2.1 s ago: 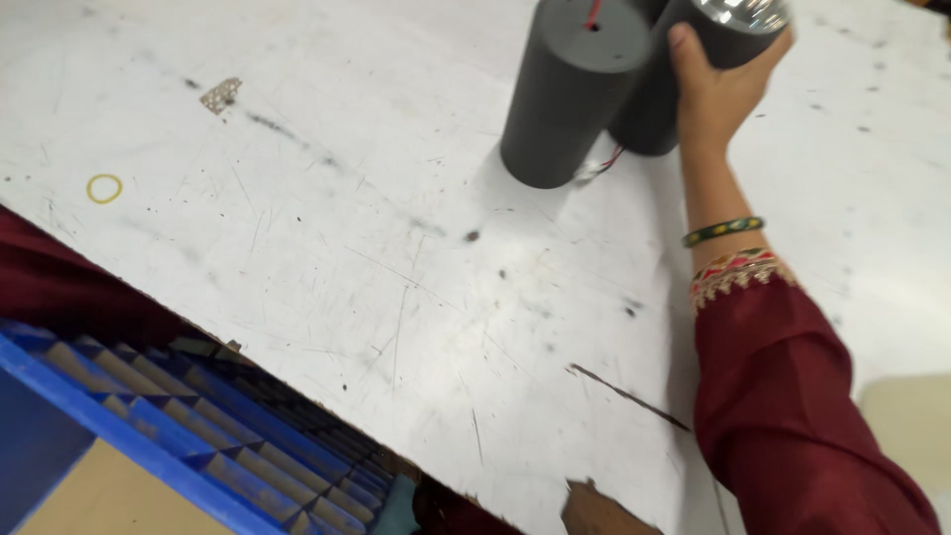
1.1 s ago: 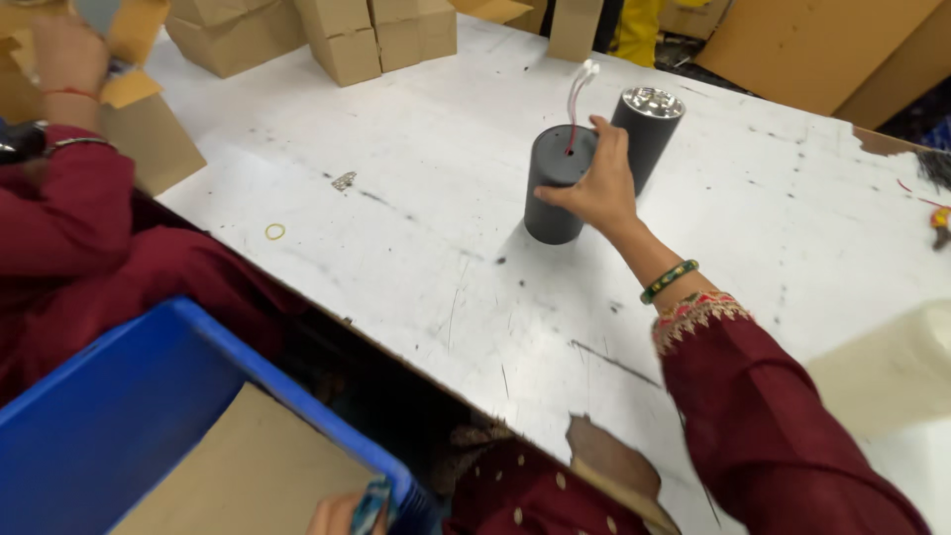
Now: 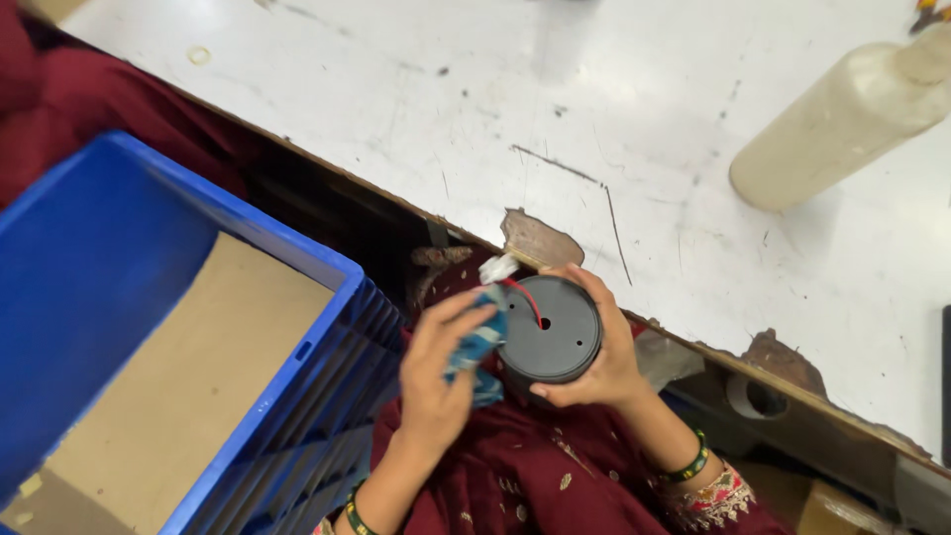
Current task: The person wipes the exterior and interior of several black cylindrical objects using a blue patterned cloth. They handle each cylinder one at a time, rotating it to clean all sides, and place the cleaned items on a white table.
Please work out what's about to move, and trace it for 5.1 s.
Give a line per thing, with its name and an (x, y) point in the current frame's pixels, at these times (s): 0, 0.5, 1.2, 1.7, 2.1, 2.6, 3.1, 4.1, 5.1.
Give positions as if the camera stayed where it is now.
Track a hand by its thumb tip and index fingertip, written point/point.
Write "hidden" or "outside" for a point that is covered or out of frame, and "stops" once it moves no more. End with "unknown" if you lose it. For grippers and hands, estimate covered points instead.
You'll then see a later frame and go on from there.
black cylindrical lamp with red wire: (548, 331) (551, 352) (558, 354) (567, 363) (562, 363) (568, 343) (564, 345) (547, 361) (546, 374)
blue patterned cloth: (478, 345) (548, 343) (511, 365) (560, 326) (519, 372) (444, 373) (543, 359) (551, 399) (493, 480)
left hand: (467, 352)/(483, 309) (529, 367)/(560, 313) (502, 371)/(544, 346) (543, 338)/(593, 315) (500, 404)/(542, 352) (452, 381)/(467, 331) (550, 366)/(579, 328) (563, 430)/(584, 363) (467, 396)/(516, 403)
right hand: (532, 389)/(570, 266) (533, 400)/(568, 277) (549, 397)/(580, 262) (560, 407)/(584, 275) (558, 406)/(580, 273) (587, 353)/(589, 256) (588, 313)/(562, 272) (601, 334)/(551, 306) (633, 329)/(542, 271)

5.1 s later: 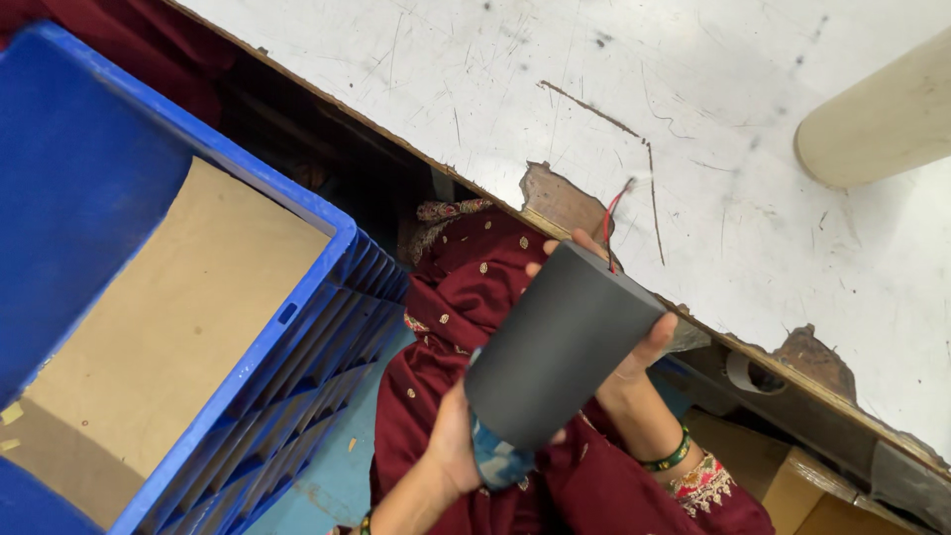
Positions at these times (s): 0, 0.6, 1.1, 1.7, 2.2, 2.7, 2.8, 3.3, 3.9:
black cylindrical lamp with red wire: (562, 345) (548, 338) (534, 362) (556, 344) (561, 354) (551, 361) (548, 360) (544, 358) (540, 357)
blue patterned cloth: (498, 450) (435, 373) (705, 238) outside outside (690, 129) (713, 55) outside (919, 63)
translucent off-white plastic bottle: (880, 122) (880, 122) (880, 122) (925, 113) (833, 86) (712, 95) (725, 110) (873, 150) (874, 149)
left hand: (478, 362)/(529, 374) (413, 335)/(446, 307) (734, 208)/(732, 155) outside outside (756, 41)/(678, 32) (814, 84)/(719, 16) outside outside/(940, 34)
right hand: (679, 323)/(574, 237) (623, 311)/(548, 279) (573, 310)/(527, 302) (585, 318)/(557, 307) (586, 314)/(540, 302) (576, 327)/(537, 302) stops

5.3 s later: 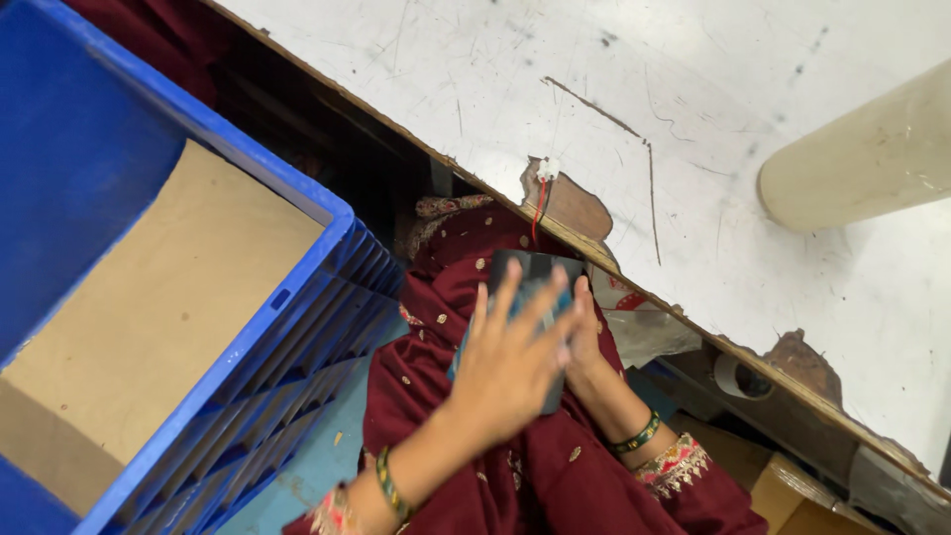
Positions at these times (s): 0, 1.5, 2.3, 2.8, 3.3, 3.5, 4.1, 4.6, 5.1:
black cylindrical lamp with red wire: (528, 327) (509, 315) (523, 348) (526, 320) (523, 315) (515, 312) (503, 322) (511, 322) (513, 330)
blue patterned cloth: (520, 320) (484, 360) (483, 358) (471, 383) (463, 389) (510, 360) (499, 328) (506, 324) (467, 352)
left hand: (559, 351)/(569, 304) (536, 385)/(536, 320) (478, 270)/(494, 253) (481, 380)/(487, 342) (478, 372)/(469, 323) (532, 394)/(539, 343) (539, 333)/(557, 275) (528, 332)/(550, 269) (476, 282)/(481, 258)
right hand: (587, 286)/(538, 273) (574, 279)/(506, 273) (591, 298)/(524, 278) (596, 282)/(521, 268) (598, 285)/(521, 255) (584, 284)/(515, 278) (555, 295)/(517, 276) (564, 287)/(509, 276) (573, 283)/(510, 271)

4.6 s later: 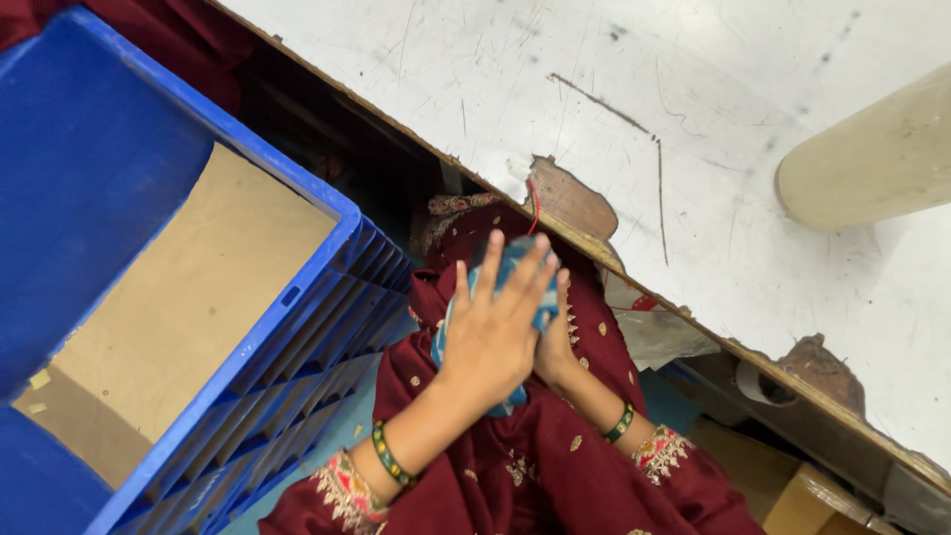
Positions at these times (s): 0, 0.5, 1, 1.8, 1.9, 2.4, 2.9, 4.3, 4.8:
black cylindrical lamp with red wire: (513, 315) (514, 322) (518, 311) (500, 294) (513, 300) (513, 311) (516, 314) (528, 298) (521, 304)
blue patterned cloth: (502, 315) (466, 344) (465, 393) (483, 333) (493, 294) (499, 288) (464, 318) (515, 348) (500, 327)
left hand: (525, 324)/(547, 261) (475, 274)/(482, 250) (451, 347)/(484, 334) (507, 362)/(514, 307) (511, 309)/(503, 248) (514, 280)/(521, 227) (483, 262)/(492, 234) (530, 383)/(531, 321) (527, 342)/(539, 290)
right hand: (566, 280)/(512, 269) (574, 276)/(512, 264) (589, 267)/(517, 255) (561, 256)/(500, 261) (564, 261)/(502, 256) (544, 266)/(504, 253) (576, 264)/(512, 256) (595, 263)/(509, 247) (572, 282)/(514, 264)

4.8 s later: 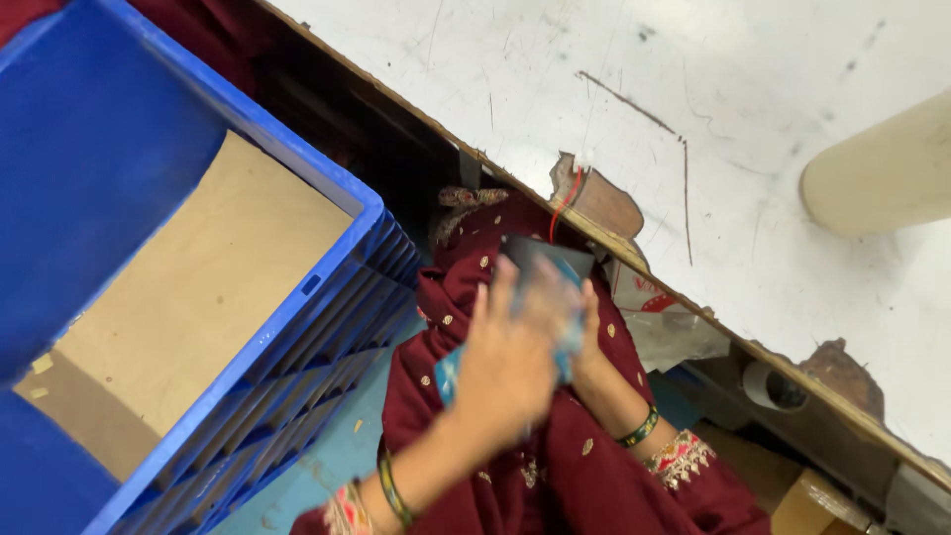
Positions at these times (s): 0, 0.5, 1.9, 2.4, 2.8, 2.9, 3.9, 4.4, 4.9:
black cylindrical lamp with red wire: (538, 312) (530, 341) (590, 376) (562, 288) (565, 265) (565, 267) (619, 268) (697, 255) (652, 251)
blue patterned cloth: (520, 334) (476, 340) (533, 314) (435, 362) (522, 331) (512, 315) (577, 412) (493, 390) (465, 286)
left hand: (547, 351)/(561, 299) (472, 311)/(484, 322) (509, 343)/(549, 293) (436, 368)/(437, 349) (579, 412)/(535, 314) (595, 428)/(548, 319) (578, 424)/(564, 341) (451, 342)/(493, 319) (600, 375)/(655, 372)
right hand: (591, 292)/(532, 272) (587, 297)/(527, 277) (619, 308)/(542, 321) (641, 255)/(545, 233) (651, 239)/(585, 215) (653, 239)/(583, 216) (705, 269)/(629, 227) (806, 261)/(737, 203) (751, 250)/(676, 204)

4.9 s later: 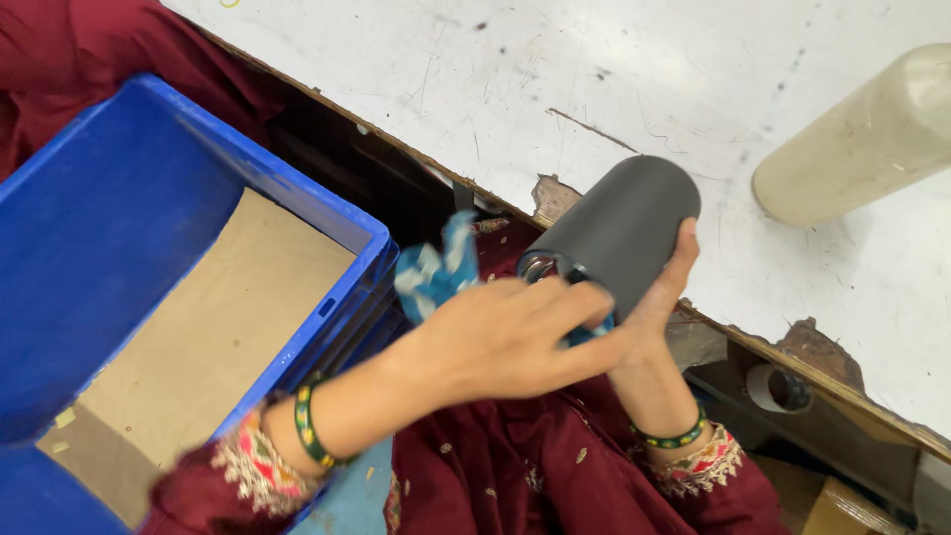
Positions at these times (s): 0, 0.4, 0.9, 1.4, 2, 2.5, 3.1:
black cylindrical lamp with red wire: (614, 238) (640, 228) (640, 236) (636, 237) (617, 242) (629, 250) (621, 241)
blue patterned cloth: (446, 279) (521, 280) (454, 260) (537, 336) (426, 265) (562, 385) (457, 419)
left hand: (573, 342)/(616, 328) (568, 260)/(525, 217) (546, 264)/(555, 245) (557, 290)/(556, 287) (506, 276)/(499, 270) (565, 309)/(586, 338) (441, 311)/(486, 328)
right hand: (695, 222)/(628, 195) (738, 216)/(661, 181) (725, 226)/(662, 184) (731, 230)/(661, 180) (723, 232)/(635, 171) (747, 228)/(644, 176) (681, 254)/(633, 231)

